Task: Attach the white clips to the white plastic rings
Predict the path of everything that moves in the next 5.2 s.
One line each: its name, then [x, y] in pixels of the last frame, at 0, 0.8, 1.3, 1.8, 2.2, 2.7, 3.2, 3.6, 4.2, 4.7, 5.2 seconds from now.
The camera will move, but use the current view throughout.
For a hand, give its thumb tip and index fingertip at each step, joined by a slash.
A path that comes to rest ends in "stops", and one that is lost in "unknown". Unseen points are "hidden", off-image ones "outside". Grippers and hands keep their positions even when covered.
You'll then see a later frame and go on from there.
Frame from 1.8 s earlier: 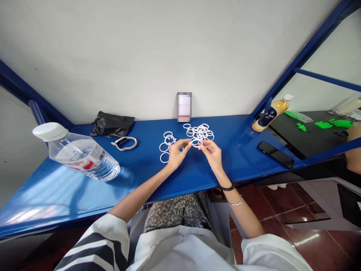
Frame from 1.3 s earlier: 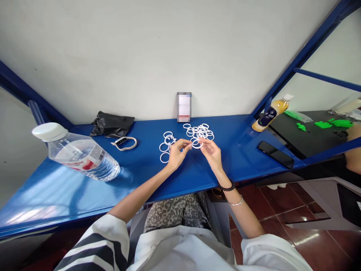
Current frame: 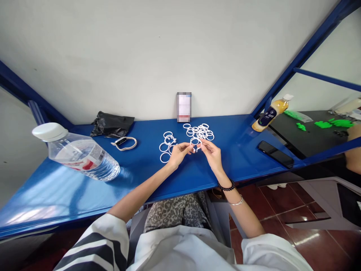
small white clip: [195, 151] [195, 150] [195, 150] [196, 148] [196, 147] [198, 145] [200, 145] [199, 144] [200, 145] [199, 143] [197, 147]
left hand: [195, 145]/[195, 147] [196, 146]/[194, 148] [195, 147]/[194, 146] [196, 146]/[194, 141] [195, 146]/[194, 139] [196, 147]/[195, 138] [199, 151]/[196, 140] [198, 150]/[196, 139] stops
right hand: [201, 145]/[199, 140] [201, 145]/[200, 141] [201, 145]/[200, 142] [197, 148]/[196, 147] [198, 147]/[196, 145] [199, 145]/[197, 145] [200, 145]/[199, 146] [202, 144]/[199, 144] [201, 145]/[200, 145] [200, 145]/[198, 142] [197, 146]/[195, 150]

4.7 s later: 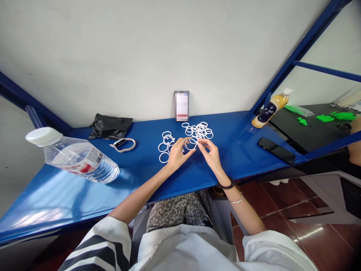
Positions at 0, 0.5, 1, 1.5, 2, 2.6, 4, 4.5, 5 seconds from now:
white plastic ring: [191, 145] [192, 145] [197, 146] stops
small white clip: [197, 142] [196, 146] [192, 147] stops
left hand: [196, 148]/[193, 138] [197, 149]/[192, 140] [194, 148]/[197, 140] [195, 149]/[198, 141] [195, 148]/[198, 141] [195, 147]/[196, 141] [194, 146]/[195, 144] stops
right hand: [199, 143]/[197, 141] [196, 145]/[194, 149] [200, 144]/[201, 141] [200, 144]/[197, 141] [199, 145]/[195, 140] [199, 146]/[194, 139] [192, 150]/[197, 135] [194, 149]/[197, 139] [195, 148]/[197, 141]

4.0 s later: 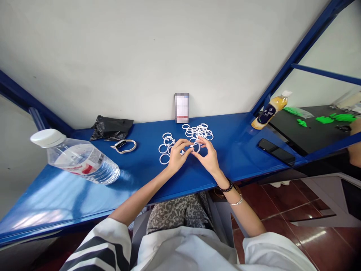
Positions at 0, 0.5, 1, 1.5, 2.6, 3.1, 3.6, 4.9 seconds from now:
left hand: [194, 147]/[195, 145] [193, 148]/[194, 146] [193, 148]/[194, 147] [194, 146]/[193, 147] [195, 147]/[192, 153] [196, 149]/[193, 142] stops
right hand: [192, 151]/[197, 137] [194, 150]/[197, 141] [195, 150]/[197, 142] [194, 150]/[195, 140] [197, 148]/[193, 145] [199, 147]/[198, 146] [199, 146]/[198, 144] [199, 146]/[196, 143]

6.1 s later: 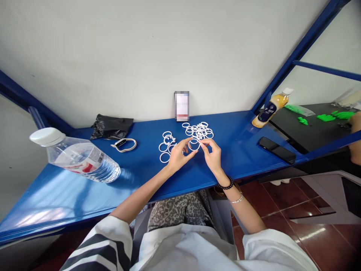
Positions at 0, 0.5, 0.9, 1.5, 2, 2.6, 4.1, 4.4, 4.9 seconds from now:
white plastic ring: [194, 145] [193, 145] [192, 146] [193, 148] [202, 153] [201, 152] [198, 146] stops
small white clip: [200, 142] [200, 143] [199, 144] [197, 147] [196, 149] [196, 149] [191, 147] stops
left hand: [197, 150]/[193, 139] [197, 150]/[192, 140] [197, 152]/[191, 142] [198, 152]/[189, 147] [197, 150]/[196, 147] [197, 150]/[198, 148] [193, 147]/[192, 148] stops
right hand: [202, 143]/[199, 143] [201, 144]/[197, 141] [200, 144]/[197, 141] [197, 146]/[195, 149] [200, 147]/[195, 146] [199, 148]/[195, 145] [194, 150]/[196, 139] stops

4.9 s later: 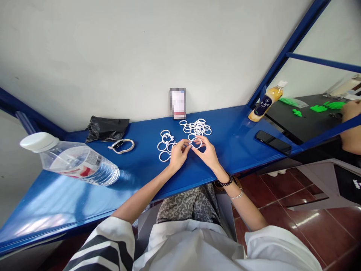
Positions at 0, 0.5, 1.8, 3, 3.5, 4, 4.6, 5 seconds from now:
right hand: [193, 147]/[195, 137] [193, 147]/[195, 137] [192, 148]/[195, 139] [198, 142]/[195, 142] [195, 144]/[193, 144] [197, 144]/[195, 139] stops

